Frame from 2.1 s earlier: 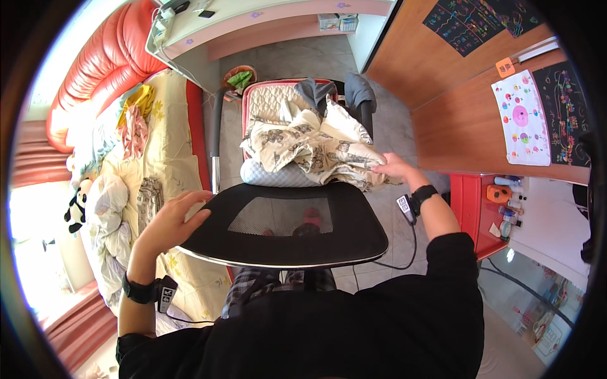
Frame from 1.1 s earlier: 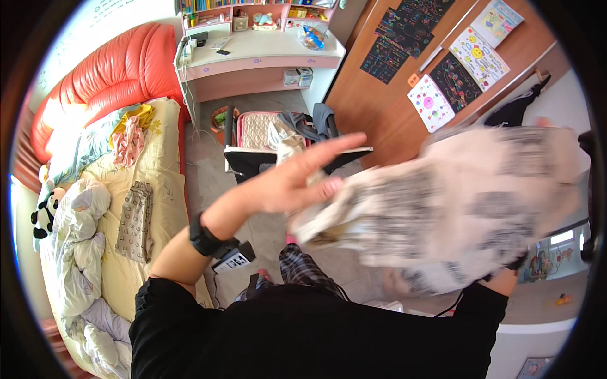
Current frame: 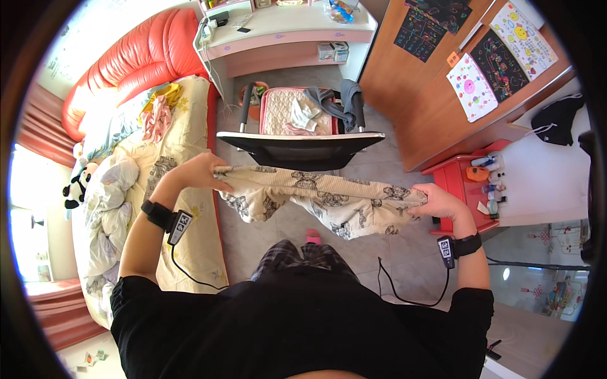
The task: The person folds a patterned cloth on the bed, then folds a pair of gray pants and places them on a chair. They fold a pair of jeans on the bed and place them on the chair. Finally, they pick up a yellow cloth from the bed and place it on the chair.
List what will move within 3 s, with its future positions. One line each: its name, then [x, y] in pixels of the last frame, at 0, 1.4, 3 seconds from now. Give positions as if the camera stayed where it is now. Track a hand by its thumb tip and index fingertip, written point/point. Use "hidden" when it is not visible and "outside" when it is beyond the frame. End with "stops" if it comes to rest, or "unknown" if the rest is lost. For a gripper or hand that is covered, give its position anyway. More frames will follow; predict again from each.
cream bear-print garment: [322, 194] [312, 184] [312, 184]
left hand: [226, 191]/[226, 178] [222, 142]/[226, 134] [389, 320]/[344, 346]
right hand: [411, 214]/[409, 203] [384, 154]/[378, 141] unknown

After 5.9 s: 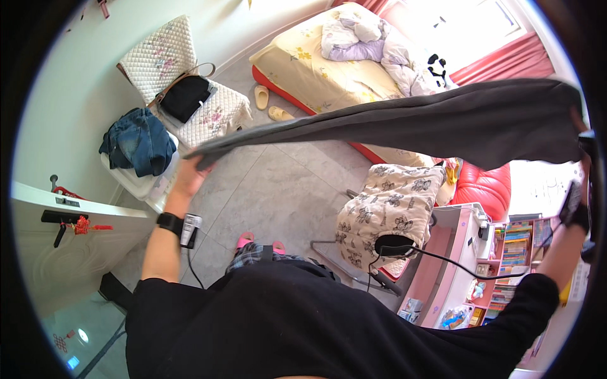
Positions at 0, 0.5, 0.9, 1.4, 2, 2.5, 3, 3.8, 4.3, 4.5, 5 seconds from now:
gray pants: [398, 123] [285, 185] [286, 190] [305, 185] [288, 134] [284, 170] [305, 140] [320, 162] [309, 151] [299, 115] [294, 93]
left hand: [200, 154]/[205, 147] [116, 178]/[119, 188] [120, 162]/[121, 166] [285, 159]/[287, 151] [268, 111]/[287, 98] [265, 162]/[269, 151] [283, 162]/[277, 119] [291, 142]/[302, 144] [298, 121]/[296, 111] [288, 79]/[256, 60] [271, 40]/[272, 19]
right hand: [571, 110]/[563, 112] [435, 170]/[433, 175] [436, 176]/[433, 183] [316, 171]/[313, 165] [331, 151]/[327, 107] [312, 156]/[304, 142] [347, 120]/[352, 90] [360, 153]/[347, 117] [357, 137]/[352, 101] [347, 107]/[343, 80] [341, 70]/[344, 52]

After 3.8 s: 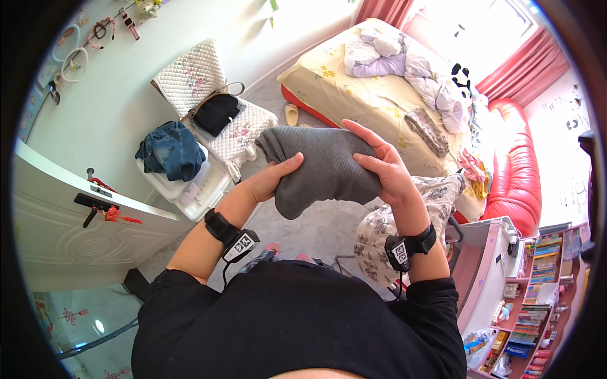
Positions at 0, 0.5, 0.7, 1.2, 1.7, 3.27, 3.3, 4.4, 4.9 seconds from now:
gray pants: [322, 168] [310, 157] [300, 126] [292, 106] [288, 185] [232, 148] [233, 148] [237, 139] [237, 139]
blue jeans: [171, 152] [171, 152] [171, 152] [171, 152] [171, 152] [171, 152] [171, 152] [171, 152] [152, 162]
brown leather belt: [211, 95] [211, 95] [211, 95] [211, 95] [211, 95] [211, 95] [211, 95] [211, 95] [204, 121]
left hand: [295, 150]/[312, 154] [299, 131]/[301, 123] [288, 95]/[265, 81] [269, 63]/[267, 45] [264, 129]/[283, 149] [218, 154]/[207, 164] [218, 155]/[206, 164] [215, 173]/[188, 168] [155, 218]/[148, 222]
right hand: [355, 156]/[344, 124] [353, 142]/[348, 110] [341, 115]/[337, 91] [333, 83]/[335, 66] [288, 175]/[285, 166] [248, 131]/[247, 128] [249, 130]/[248, 127] [225, 144]/[218, 140] [221, 138]/[217, 133]

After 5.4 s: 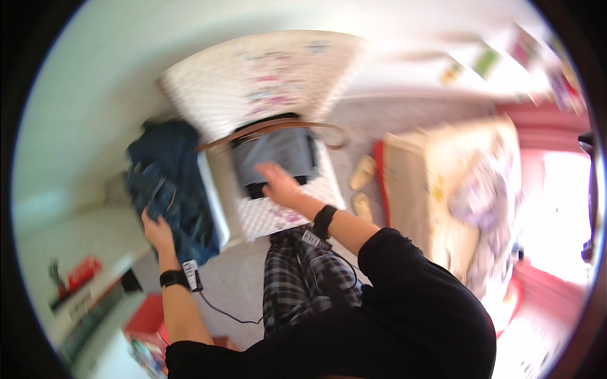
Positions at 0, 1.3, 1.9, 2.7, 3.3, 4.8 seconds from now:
blue jeans: [166, 204] hidden hidden hidden hidden [184, 246]
beige cartoon-print pants: [449, 269] [449, 269] [432, 260] [452, 257] [453, 258] outside
left hand: [157, 216]/[145, 207] [428, 225]/[427, 220] [427, 223]/[423, 211] [445, 224]/[431, 231] [442, 247]/[437, 240] outside
right hand: [266, 188]/[255, 167] [416, 290]/[413, 288] [418, 283]/[401, 289] [433, 247]/[446, 249] [424, 255]/[431, 253] outside

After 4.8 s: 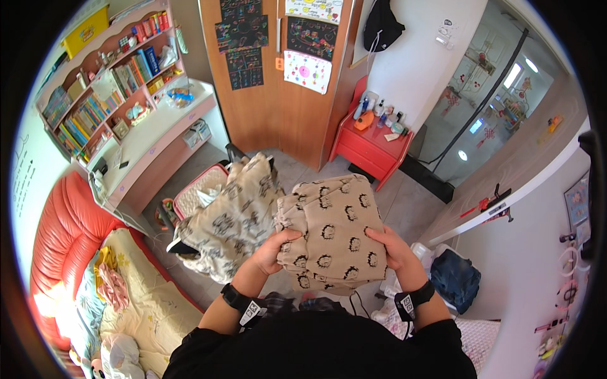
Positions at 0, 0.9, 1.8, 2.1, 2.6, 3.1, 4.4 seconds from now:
beige cartoon-print pants: [330, 232] [327, 78] [245, 69] [243, 71] [245, 64] [253, 46] [281, 40]
wooden wardrobe door with smiley poster: [308, 47] [308, 47] [308, 47] [308, 47] [315, 26] [377, 52] [397, 21]
left hand: [295, 232]/[309, 227] [301, 87]/[310, 91] [224, 81]/[233, 80] [223, 80]/[234, 78] [230, 66]/[240, 66] [255, 64]/[266, 69] [293, 68]/[303, 77]
right hand: [368, 230]/[357, 224] [355, 96]/[346, 98] [290, 72]/[297, 68] [298, 59]/[300, 59] [293, 61]/[289, 66] [297, 91]/[315, 104] [313, 86]/[315, 95]

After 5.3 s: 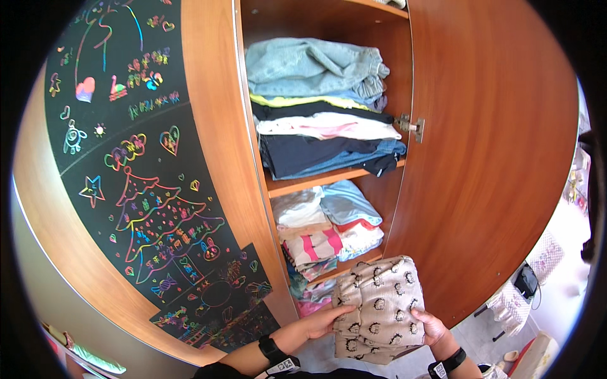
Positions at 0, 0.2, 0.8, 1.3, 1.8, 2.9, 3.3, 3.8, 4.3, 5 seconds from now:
beige cartoon-print pants: [377, 308] [374, 290] [360, 230] [350, 244] [364, 282] [350, 187] [342, 205] [341, 200] [342, 193] hidden
wooden wardrobe door with smiley poster: [488, 161] [488, 161] [488, 161] [488, 161] [488, 161] [488, 161] [488, 161] [488, 161] [473, 222] [350, 197]
left hand: [352, 308]/[359, 305] [345, 286]/[353, 284] [297, 192]/[334, 196] [292, 196]/[324, 202] [332, 282]/[344, 283] [315, 159]/[327, 162] [316, 180]/[324, 189] [324, 182]/[316, 175] [335, 310]/[340, 303] [304, 350]/[311, 344]
right hand: [410, 313]/[395, 308] [406, 299]/[392, 288] [420, 189]/[394, 192] [404, 202]/[383, 204] [400, 284]/[387, 279] [378, 202]/[378, 204] [398, 272]/[393, 262] [537, 302]/[539, 285] [493, 306]/[491, 296] [311, 266]/[309, 261]

